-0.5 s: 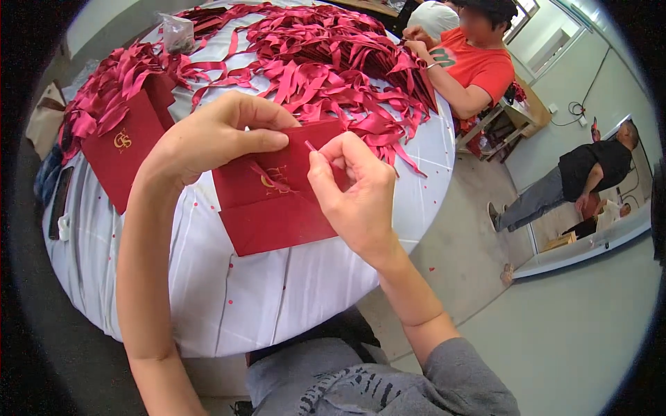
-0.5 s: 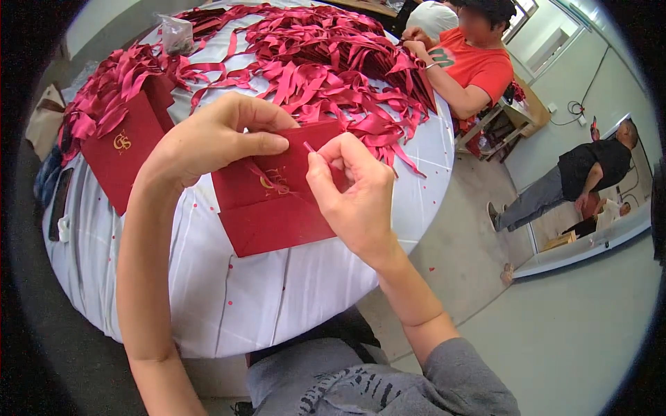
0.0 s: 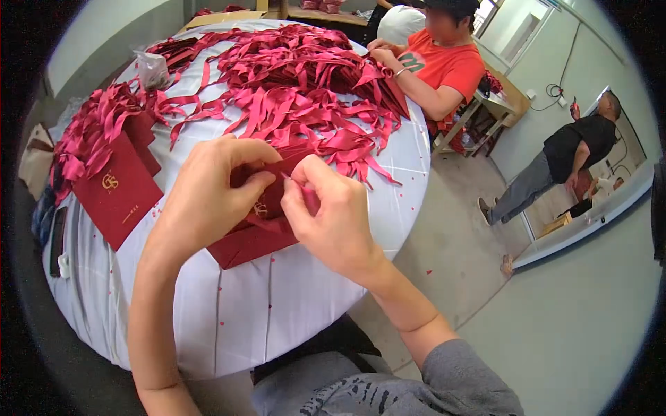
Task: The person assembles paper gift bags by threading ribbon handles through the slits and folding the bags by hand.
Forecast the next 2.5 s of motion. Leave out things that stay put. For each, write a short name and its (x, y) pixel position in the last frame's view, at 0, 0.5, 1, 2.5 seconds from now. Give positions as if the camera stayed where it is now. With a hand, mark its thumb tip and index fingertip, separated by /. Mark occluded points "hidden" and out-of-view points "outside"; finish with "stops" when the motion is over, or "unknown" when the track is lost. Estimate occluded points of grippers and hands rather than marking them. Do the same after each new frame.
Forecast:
red paper gift bag with gold logo: (262, 212) (272, 214) (272, 222) (302, 219)
pink satin ribbon handle: (279, 224) (313, 232) (330, 243) (289, 183)
left hand: (258, 178)/(264, 162) (279, 186)/(285, 163) (305, 218)/(315, 203) (281, 189)/(286, 168)
right hand: (290, 185)/(304, 186) (316, 158)/(323, 150) (308, 193)/(320, 196) (282, 116)/(286, 114)

